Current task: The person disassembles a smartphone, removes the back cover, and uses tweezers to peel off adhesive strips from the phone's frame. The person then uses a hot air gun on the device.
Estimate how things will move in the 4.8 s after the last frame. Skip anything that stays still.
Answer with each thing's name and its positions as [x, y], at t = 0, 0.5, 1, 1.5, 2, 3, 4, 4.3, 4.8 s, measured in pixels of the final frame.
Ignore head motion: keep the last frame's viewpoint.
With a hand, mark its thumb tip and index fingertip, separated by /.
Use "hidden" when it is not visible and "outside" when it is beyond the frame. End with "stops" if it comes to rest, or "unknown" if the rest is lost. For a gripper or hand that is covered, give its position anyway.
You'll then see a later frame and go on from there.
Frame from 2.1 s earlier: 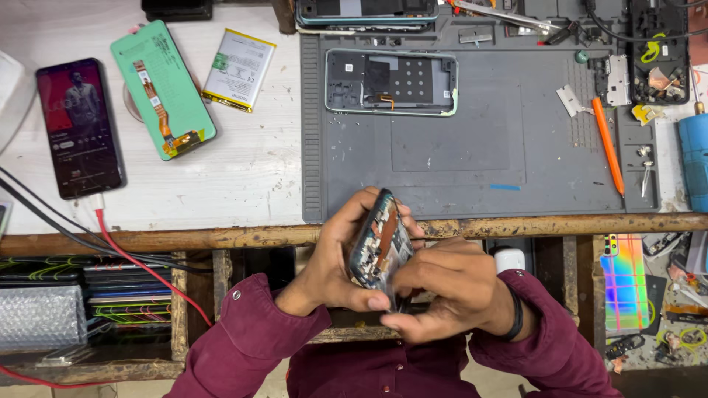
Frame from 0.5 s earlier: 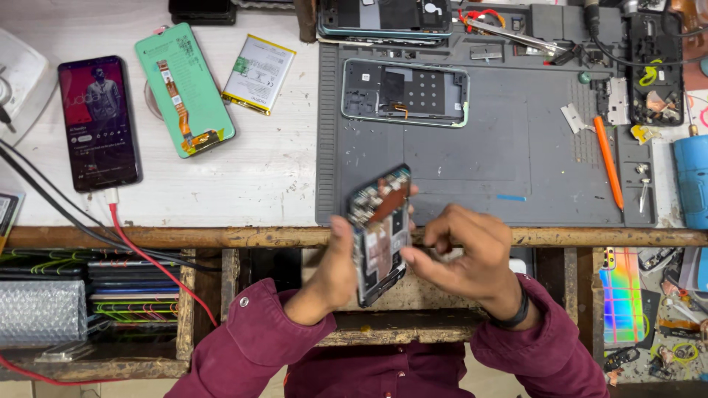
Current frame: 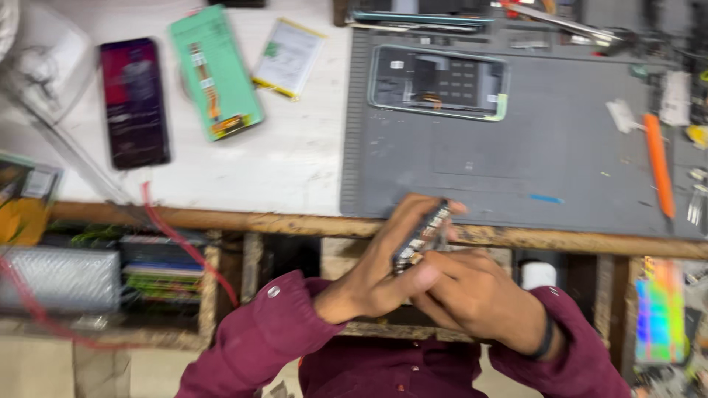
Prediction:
smartphone mid-frame with circuit board: [421, 238] [414, 244] [407, 243] [418, 239] [423, 250] [401, 256] [404, 230] [404, 231] [427, 250]
left hand: [427, 267]/[453, 207] [408, 253]/[447, 229] [397, 248]/[442, 224] [432, 279]/[440, 208] [420, 261]/[457, 227] [380, 228]/[449, 224] [405, 240]/[432, 200] [399, 236]/[435, 198] [432, 278]/[452, 227]
right hand: [411, 291]/[422, 281] [399, 285]/[407, 280] [394, 280]/[400, 280] [409, 297]/[425, 279] [409, 298]/[414, 291] [406, 294]/[430, 306] [384, 309]/[395, 297] [383, 311]/[398, 306] [408, 309]/[417, 299]

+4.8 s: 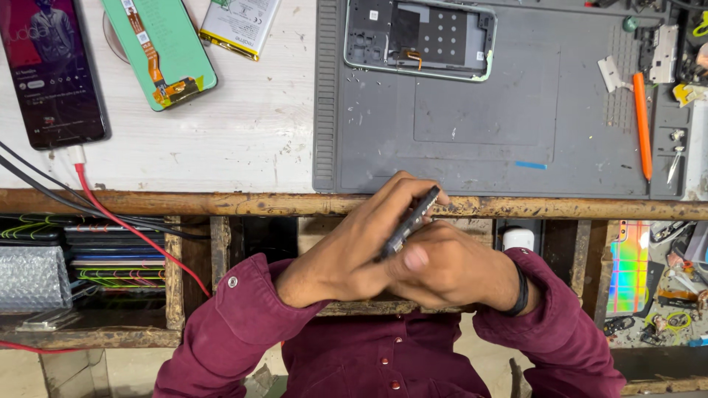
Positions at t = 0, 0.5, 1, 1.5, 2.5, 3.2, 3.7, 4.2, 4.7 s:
smartphone mid-frame with circuit board: [409, 223] [384, 226] [383, 231] [380, 232] [376, 180] [391, 199] [388, 201] [370, 192] [374, 201]
left hand: [417, 256]/[435, 197] [360, 194]/[430, 181] [355, 187]/[427, 181] [355, 176]/[429, 180] [396, 216]/[402, 144] [372, 245]/[420, 169] [366, 248]/[416, 165] [369, 215]/[407, 155] [336, 205]/[408, 151]
right hand: [389, 284]/[398, 273] [379, 271]/[390, 271] [384, 277]/[390, 274] [386, 280]/[393, 278] [387, 266]/[392, 247] [378, 267]/[386, 266] [381, 268]/[388, 269] [404, 256]/[399, 262] [403, 217]/[414, 224]

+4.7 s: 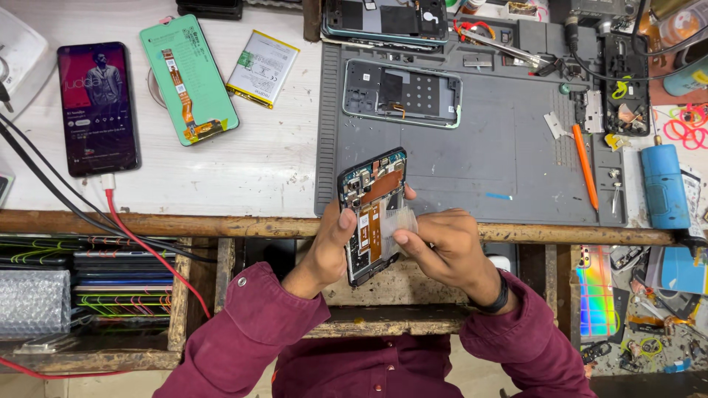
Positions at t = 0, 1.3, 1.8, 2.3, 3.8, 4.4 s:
smartphone mid-frame with circuit board: [373, 214] [374, 218] [372, 215] [364, 215] [353, 200] [352, 213]
left hand: [345, 212]/[398, 178] [344, 234]/[398, 180] [340, 225]/[395, 177] [321, 218]/[387, 177] [340, 220]/[348, 144] [296, 184]/[389, 161]
right hand: [395, 234]/[404, 241] [379, 244]/[418, 249] [389, 236]/[423, 252] [395, 231]/[418, 235] [363, 278]/[385, 243] [419, 210]/[441, 193]

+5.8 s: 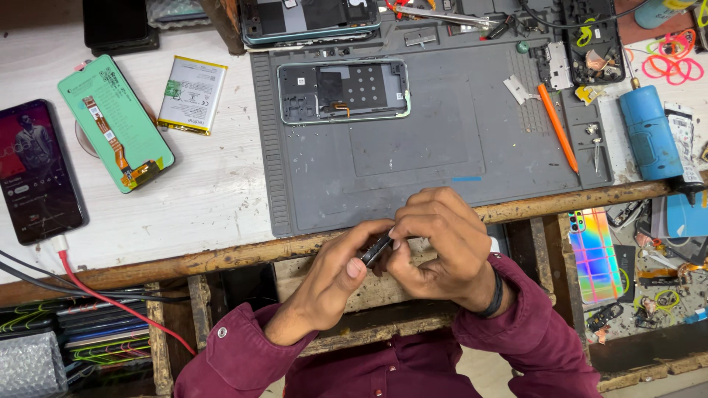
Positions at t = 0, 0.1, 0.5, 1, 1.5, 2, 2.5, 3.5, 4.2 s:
smartphone mid-frame with circuit board: [376, 250] [377, 250] [341, 244] [363, 243] [361, 237] [367, 241] [376, 255] [373, 265] [354, 221]
silver-backed display panel with orange flex cable: hidden hidden [345, 247] hidden hidden hidden hidden [394, 268] [372, 219]
left hand: [357, 262]/[392, 226] [356, 261]/[393, 226] [310, 251]/[367, 202] [332, 265]/[392, 224] [330, 264]/[382, 216] [345, 266]/[386, 217] [366, 270]/[393, 222] [376, 320]/[388, 214] [377, 290]/[351, 161]
right hand: [399, 235]/[403, 229] [401, 236]/[403, 230] [378, 253]/[387, 250] [390, 225]/[419, 222] [376, 238]/[401, 241] [371, 254]/[399, 252] [386, 270]/[393, 255] [376, 314]/[405, 285] [357, 267]/[372, 162]

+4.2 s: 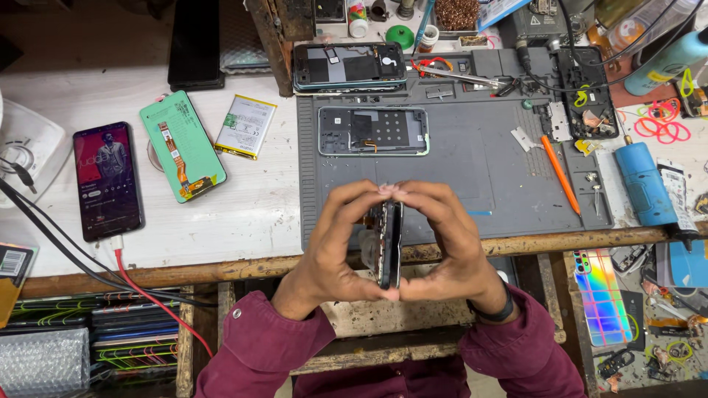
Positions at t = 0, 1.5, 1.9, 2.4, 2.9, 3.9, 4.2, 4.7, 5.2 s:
smartphone mid-frame with circuit board: [383, 243] [310, 194] [305, 197] [306, 183] [367, 205] [359, 201] stops
silver-backed display panel with orange flex cable: [397, 243] [442, 189] [455, 189] [487, 176] [515, 163] [386, 234] [384, 233] [387, 226] [429, 175]
left hand: [399, 306]/[382, 194] [280, 230]/[278, 153] [264, 234]/[268, 156] [264, 223]/[248, 153] [356, 244]/[329, 173] [325, 208]/[322, 200] [320, 202]/[317, 199] [303, 189]/[304, 183] [324, 234]/[316, 205]
right hand: [381, 287]/[400, 195] [451, 218]/[465, 133] [413, 231]/[457, 136] [453, 204]/[508, 135] [496, 192]/[524, 121] [410, 231]/[381, 250] [406, 229]/[379, 250] [413, 220]/[385, 238] [467, 167]/[424, 171]

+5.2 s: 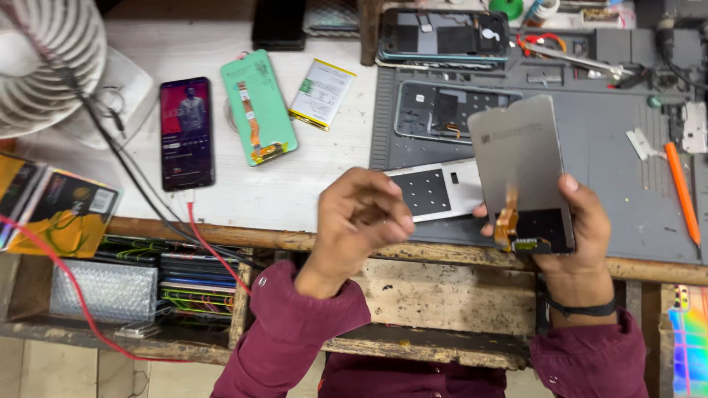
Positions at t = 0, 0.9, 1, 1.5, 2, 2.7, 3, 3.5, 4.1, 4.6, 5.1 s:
smartphone mid-frame with circuit board: [431, 191] [431, 191] [431, 191] [431, 191] [431, 191] [431, 191] [432, 203] [441, 208] [447, 213] [453, 219] [454, 219]
silver-backed display panel with orange flex cable: [522, 175] [546, 146] [546, 148] [595, 164] [607, 160] [636, 148] outside [625, 174] stops
left hand: [407, 227]/[401, 194] [445, 243]/[420, 216] [442, 234]/[419, 210] [387, 159]/[378, 137] [381, 158]/[379, 143] [400, 171]/[390, 153] [414, 235]/[403, 173] [419, 238]/[419, 173] [426, 254]/[429, 172] [431, 251]/[436, 180] [427, 251]/[429, 178]
right hand: [574, 172]/[515, 170] [605, 165]/[554, 152] [604, 160]/[551, 153] [620, 164]/[554, 147] [628, 160]/[559, 146] [660, 167]/[592, 139] [704, 174]/outside [652, 169]/[686, 154] [473, 238]/[488, 174] [492, 202]/[498, 189] [514, 177]/[515, 171]

